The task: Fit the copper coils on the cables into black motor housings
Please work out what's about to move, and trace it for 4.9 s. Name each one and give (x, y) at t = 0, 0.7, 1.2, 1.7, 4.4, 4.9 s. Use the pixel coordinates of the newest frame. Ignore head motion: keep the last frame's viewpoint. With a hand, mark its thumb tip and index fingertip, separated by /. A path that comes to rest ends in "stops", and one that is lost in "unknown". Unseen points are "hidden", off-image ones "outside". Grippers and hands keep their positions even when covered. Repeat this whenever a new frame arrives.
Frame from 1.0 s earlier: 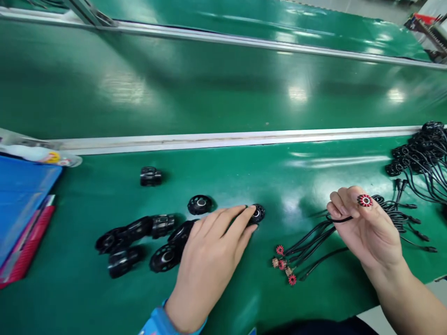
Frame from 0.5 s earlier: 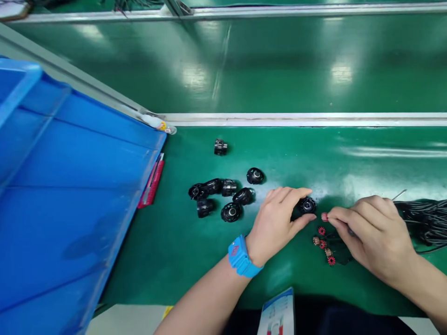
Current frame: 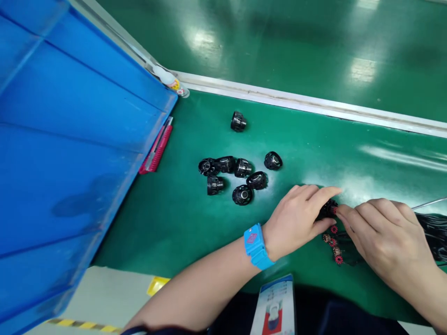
copper coil on black cable: (335, 210) (334, 213) (336, 209) (336, 205) (342, 172) (342, 172)
copper coil on black cable: (334, 229) (334, 229) (334, 229) (334, 229) (341, 213) (350, 218)
black motor housing: (328, 209) (329, 211) (334, 208) (333, 205) (339, 173) (339, 173)
thin screwdriver with dark handle: (416, 207) (410, 202) (401, 219) (393, 234) (438, 238) (413, 219)
left hand: (334, 222)/(340, 193) (334, 218)/(342, 198) (337, 217)/(338, 214) (331, 214)/(338, 216) (334, 221)/(337, 213) (361, 238)/(351, 222)
right hand: (350, 218)/(340, 211) (352, 216)/(343, 221) unknown

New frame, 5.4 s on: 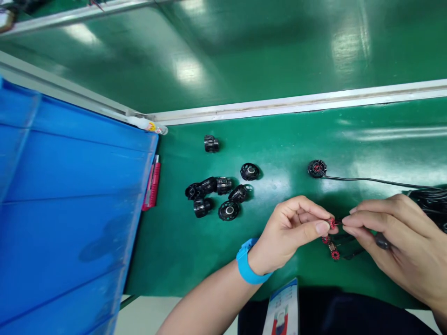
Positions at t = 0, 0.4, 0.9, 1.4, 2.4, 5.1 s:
copper coil on black cable: (331, 223) (332, 224) (331, 223) (349, 222) outside (324, 206)
black motor housing: (250, 171) (250, 171) (250, 171) (250, 171) (280, 191) (322, 206)
thin screwdriver with dark handle: (383, 240) (366, 227) (382, 247) (393, 234) hidden (376, 219)
left hand: (335, 229)/(328, 224) (332, 223)/(326, 222) (331, 221)/(327, 219) (321, 223)/(321, 213) (294, 189)/(286, 179) (326, 218)/(326, 205)
right hand: (354, 224)/(347, 227) (335, 233)/(336, 205) (344, 226)/(338, 222) (361, 220)/(357, 223) outside (377, 236)/(354, 207)

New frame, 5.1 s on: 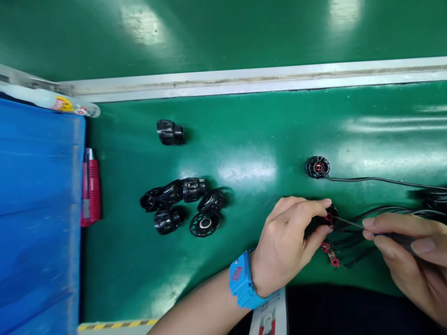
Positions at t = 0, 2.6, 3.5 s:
copper coil on black cable: (330, 218) (327, 191) (327, 191)
copper coil on black cable: hidden (319, 228) (336, 245)
black motor housing: (325, 216) (324, 190) (324, 190)
thin screwdriver with dark handle: (395, 238) outside (372, 244)
left hand: (328, 226)/(331, 215) (323, 232)/(326, 229) (334, 243)/(328, 238)
right hand: (389, 251)/(374, 229) (407, 233)/(401, 233) (343, 239)/(345, 241)

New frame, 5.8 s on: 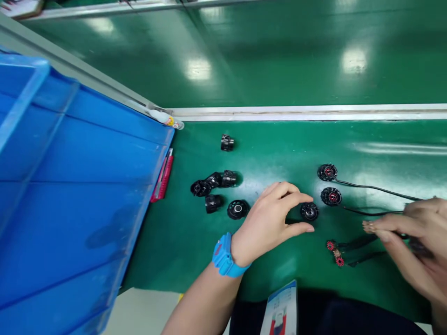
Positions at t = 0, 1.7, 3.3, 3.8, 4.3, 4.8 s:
copper coil on black cable: hidden (337, 215) (334, 197) stops
copper coil on black cable: (330, 246) (330, 246) (333, 244) (349, 234) (371, 237) (375, 235)
black motor housing: (309, 211) (332, 215) (332, 197) stops
thin screwdriver with dark handle: hidden (395, 235) hidden (404, 227) (411, 246) (420, 245)
left hand: (315, 231)/(313, 203) (332, 225)/(339, 226) (334, 250)/(336, 243) (357, 247)/(348, 233) (383, 251)/(372, 238) (391, 260)/(376, 236)

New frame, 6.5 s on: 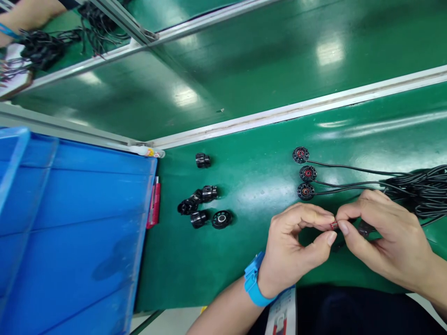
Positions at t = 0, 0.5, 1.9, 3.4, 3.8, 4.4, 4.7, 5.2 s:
copper coil on black cable: (334, 225) (329, 223) (330, 223) outside (358, 216) (323, 218) stops
black motor housing: (222, 220) (222, 220) (222, 220) hidden hidden (306, 220) (309, 221) (312, 222)
black motor housing: (210, 193) (210, 193) (210, 193) (222, 182) (211, 175) stops
black motor housing: (200, 219) (200, 219) (200, 219) (208, 212) (209, 217) stops
thin screwdriver with dark handle: (365, 226) (374, 224) (379, 229) hidden (400, 229) (384, 195) (380, 197) (376, 197)
left hand: (341, 240)/(336, 231) (331, 227)/(325, 224) (333, 226)/(329, 222) (241, 215)/(244, 191) (293, 237)/(291, 201) (316, 227)/(330, 199) (324, 227)/(332, 199) (329, 228)/(325, 213)
right hand: (342, 222)/(339, 227) (338, 227)/(334, 215) (336, 226)/(337, 215) outside/(446, 185) (359, 225)/(351, 224) (334, 223)/(328, 221) (333, 223)/(326, 219) (344, 233)/(326, 219)

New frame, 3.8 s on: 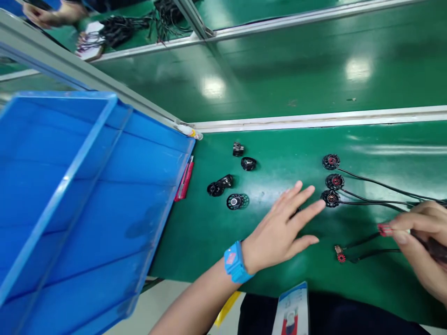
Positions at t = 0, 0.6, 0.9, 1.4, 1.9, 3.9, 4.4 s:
copper coil on black cable: (384, 229) (343, 225) (344, 224) (345, 224) (347, 223) (336, 206) hidden
copper coil on black cable: (338, 249) (338, 249) (338, 249) (338, 249) (338, 249) (338, 247) (364, 238)
black motor housing: hidden (333, 222) (336, 223) (337, 225) (343, 220) (335, 206) hidden
thin screwdriver with dark handle: (434, 247) (416, 212) (413, 213) (411, 211) (403, 234) (415, 259) (413, 253)
left hand: (313, 237)/(318, 202) (336, 232)/(357, 207) (344, 233)/(359, 207) (350, 235)/(348, 220) (347, 233)/(345, 228) (349, 261)/(333, 231) (354, 237)/(349, 219)
right hand: (386, 237)/(381, 233) (356, 231)/(350, 228) (357, 230)/(348, 226) (370, 241)/(352, 224) (395, 250)/(403, 224) (387, 253)/(370, 236) (381, 241)/(373, 239)

